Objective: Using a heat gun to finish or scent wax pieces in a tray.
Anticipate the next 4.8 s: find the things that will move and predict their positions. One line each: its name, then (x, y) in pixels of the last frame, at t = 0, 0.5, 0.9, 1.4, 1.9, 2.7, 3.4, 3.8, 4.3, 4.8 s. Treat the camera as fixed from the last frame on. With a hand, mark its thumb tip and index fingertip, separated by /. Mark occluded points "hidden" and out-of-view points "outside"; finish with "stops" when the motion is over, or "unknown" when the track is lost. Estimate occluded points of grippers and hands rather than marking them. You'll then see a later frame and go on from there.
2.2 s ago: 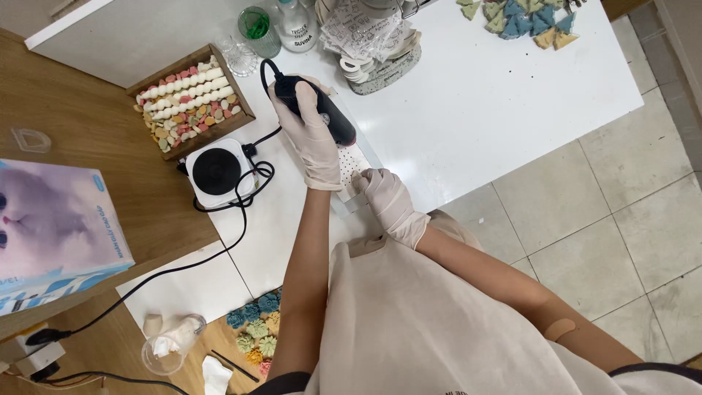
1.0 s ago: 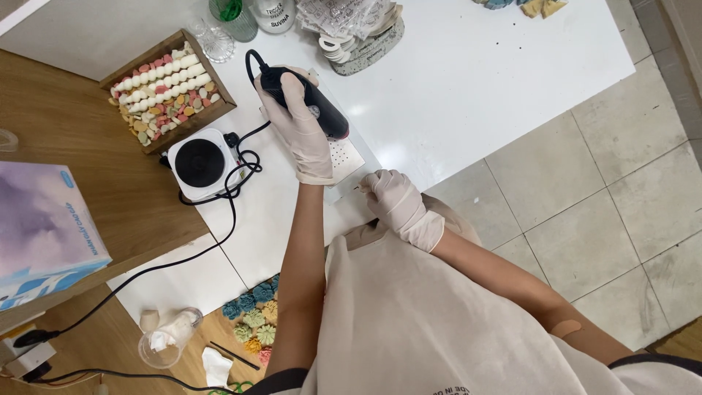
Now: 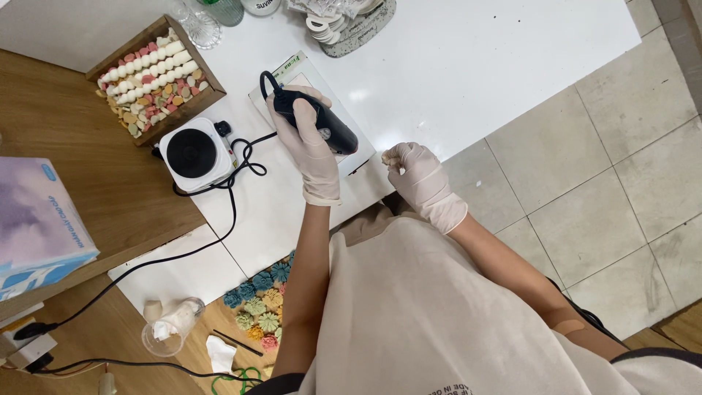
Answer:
black heat gun with red nozzle: (318, 122) (290, 143) (253, 168) (248, 166) (244, 164) (245, 160) (241, 159) (249, 156) (253, 154) (259, 149)
crumpled white tissue: (389, 160) (355, 143) (308, 102) (336, 123) (296, 79) (332, 110) (321, 102) (332, 125) (372, 153) (383, 147)
left hand: (300, 100)/(305, 95) (257, 133)/(272, 124) (218, 170)/(231, 152) (210, 169)/(223, 151) (209, 168)/(221, 148) (211, 164)/(223, 145) (205, 163)/(217, 145) (210, 160)/(225, 141) (207, 158)/(230, 136) (211, 151)/(232, 131)
right hand: (394, 168)/(390, 161) (365, 153)/(358, 140) (312, 108)/(304, 103) (341, 131)/(332, 122) (297, 82)/(280, 68) (338, 115)/(335, 111) (324, 104)/(321, 102) (340, 129)/(336, 129) (373, 141)/(364, 138) (387, 140)/(375, 131)

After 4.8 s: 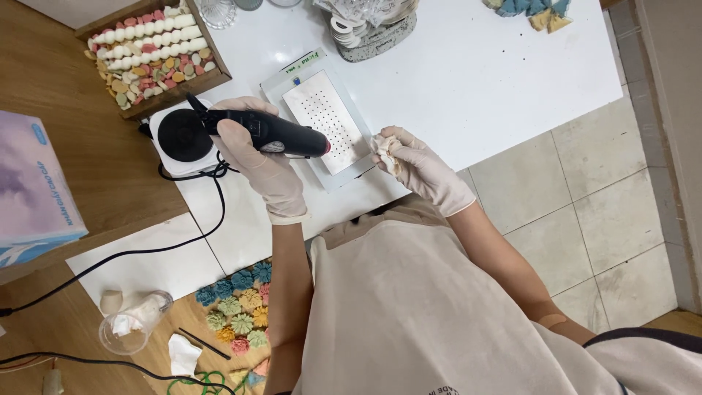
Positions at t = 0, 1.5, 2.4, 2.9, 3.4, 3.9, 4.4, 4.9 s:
black heat gun with red nozzle: (270, 133) (253, 83) (224, 68) (244, 61) (253, 59) (245, 82) (208, 122) (200, 117)
crumpled white tissue: (385, 151) (388, 144) (376, 140) (378, 137) (380, 140) (346, 141) (306, 105) (292, 92)
left hand: (220, 127)/(242, 109) (207, 61)/(223, 53) (164, 39)/(155, 23) (191, 27)/(208, 26) (206, 23)/(218, 23) (197, 53)/(212, 53) (152, 113)/(171, 98) (150, 112)/(163, 95)
right hand: (391, 144)/(379, 134) (391, 146)/(387, 138) (384, 142)/(381, 131) (385, 140)/(384, 130) (389, 140)/(384, 127) (353, 145)/(343, 135) (307, 111)/(303, 101) (297, 100)/(292, 93)

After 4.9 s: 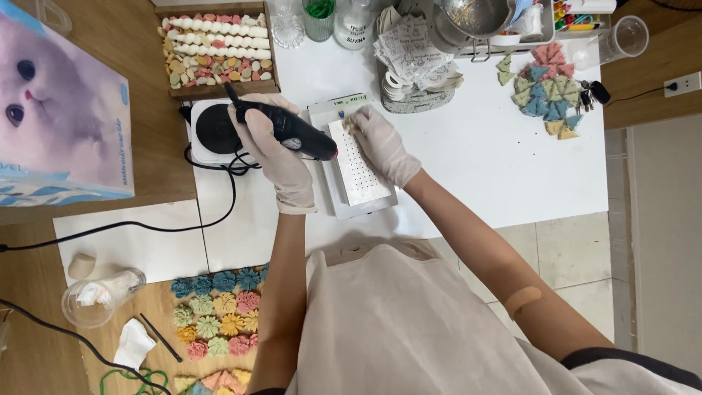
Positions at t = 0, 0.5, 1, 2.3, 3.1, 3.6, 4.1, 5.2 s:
black heat gun with red nozzle: (288, 129) (283, 117) (293, 99) (307, 92) (306, 102) (302, 116) (317, 100) (261, 146)
crumpled white tissue: (350, 124) (343, 116) (354, 126) (357, 172) (355, 170) (356, 170) (357, 178) (351, 178)
left hand: (252, 113)/(262, 101) (243, 102)/(255, 88) (256, 80)/(269, 72) (277, 68)/(288, 63) (274, 71)/(286, 71) (263, 88)/(280, 88) (280, 71)/(295, 66) (202, 138)/(226, 121)
right hand: (352, 132)/(350, 124) (346, 121)/(341, 115) (355, 130)/(354, 125) (360, 182)/(354, 173) (361, 180)/(354, 171) (360, 180)/(354, 171) (362, 188)/(356, 179) (354, 180)/(349, 176)

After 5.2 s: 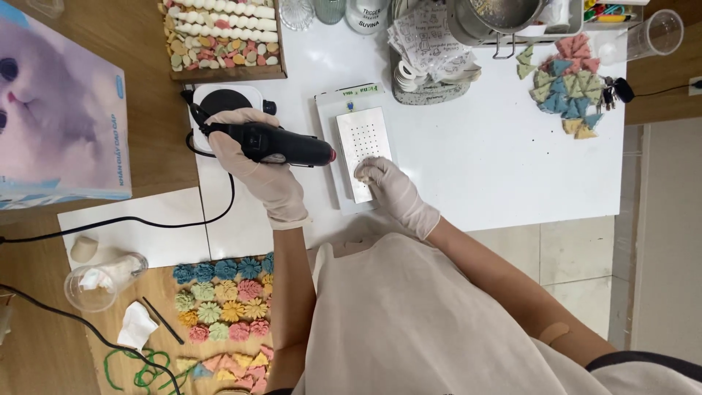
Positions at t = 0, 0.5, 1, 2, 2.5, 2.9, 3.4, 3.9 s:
black heat gun with red nozzle: (276, 145) (275, 167) (278, 182) (285, 183) (287, 183) (286, 182) (291, 184) (294, 186)
crumpled white tissue: (363, 174) (355, 176) (361, 173) (354, 179) (349, 104) (374, 188) (375, 197) (380, 162)
left hand: (216, 136)/(240, 117) (215, 160)/(237, 138) (218, 179)/(245, 159) (226, 179)/(251, 156) (227, 180)/(255, 160) (224, 182)/(252, 164) (229, 181)/(257, 162) (230, 185)/(257, 167)
right hand: (366, 177)/(361, 172) (361, 183)/(352, 175) (364, 180)/(356, 177) (356, 183)/(351, 176) (353, 97)/(353, 98) (379, 189)/(374, 181) (381, 196)/(372, 192) (380, 171)/(376, 164)

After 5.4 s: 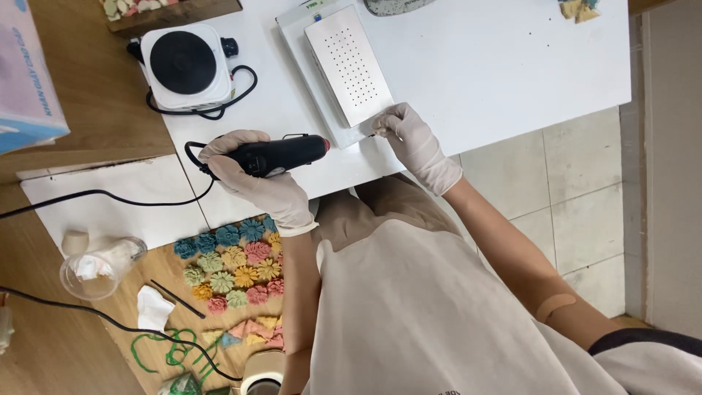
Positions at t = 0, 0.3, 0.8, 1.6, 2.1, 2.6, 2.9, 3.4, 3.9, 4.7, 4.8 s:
black heat gun with red nozzle: (272, 155) (300, 152) (317, 170) (335, 192) (347, 180) (342, 176) (327, 181) (308, 192) (301, 194) (305, 179) (304, 177)
crumpled white tissue: (382, 127) (416, 164) (411, 146) (417, 143) (419, 138) (409, 137) (405, 136) (355, 145) (377, 118) (346, 139) (349, 140)
left hand: (215, 161)/(240, 143) (252, 154)/(265, 144) (275, 178)/(284, 168) (297, 216)/(306, 202) (313, 199)/(320, 182) (311, 192)/(314, 178) (293, 200)/(300, 184) (266, 218)/(269, 203) (260, 217)/(266, 201) (257, 198)/(267, 184) (256, 197)/(264, 184)
right hand: (382, 131)/(376, 121) (412, 162)/(412, 157) (418, 152)/(410, 137) (431, 137)/(421, 137) (428, 143)/(424, 131) (415, 142)/(410, 130) (411, 144)/(409, 129) (360, 148)/(352, 139) (375, 123)/(380, 117) (349, 143)/(353, 133) (347, 146)/(343, 135)

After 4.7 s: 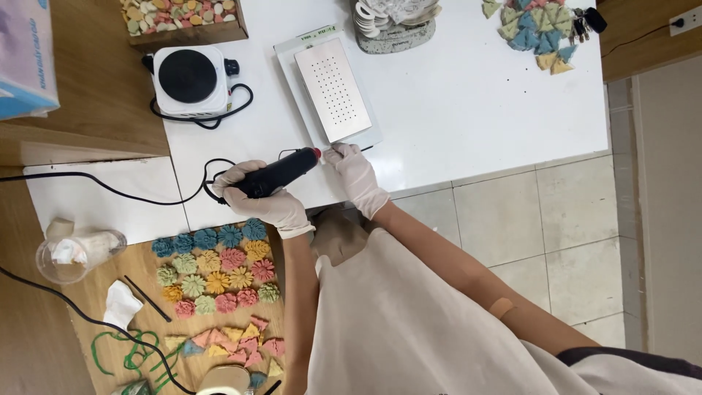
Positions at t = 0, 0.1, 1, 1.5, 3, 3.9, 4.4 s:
black heat gun with red nozzle: (275, 176) (275, 174) (262, 136) (255, 112) (236, 64) (215, 76) (199, 83)
crumpled white tissue: (330, 156) (332, 156) (324, 152) (329, 148) (324, 150) (310, 110) (321, 139)
left hand: (226, 185)/(239, 175) (225, 185)/(236, 175) (221, 128)/(240, 128) (216, 99)/(234, 102) (185, 46)/(208, 51) (153, 72)/(178, 66) (132, 81)/(161, 78)
right hand: (332, 159)/(338, 151) (329, 161)/(327, 151) (332, 160)/(329, 149) (328, 156)/(327, 145) (324, 156)/(328, 149) (304, 124)/(311, 106) (322, 159)/(322, 137)

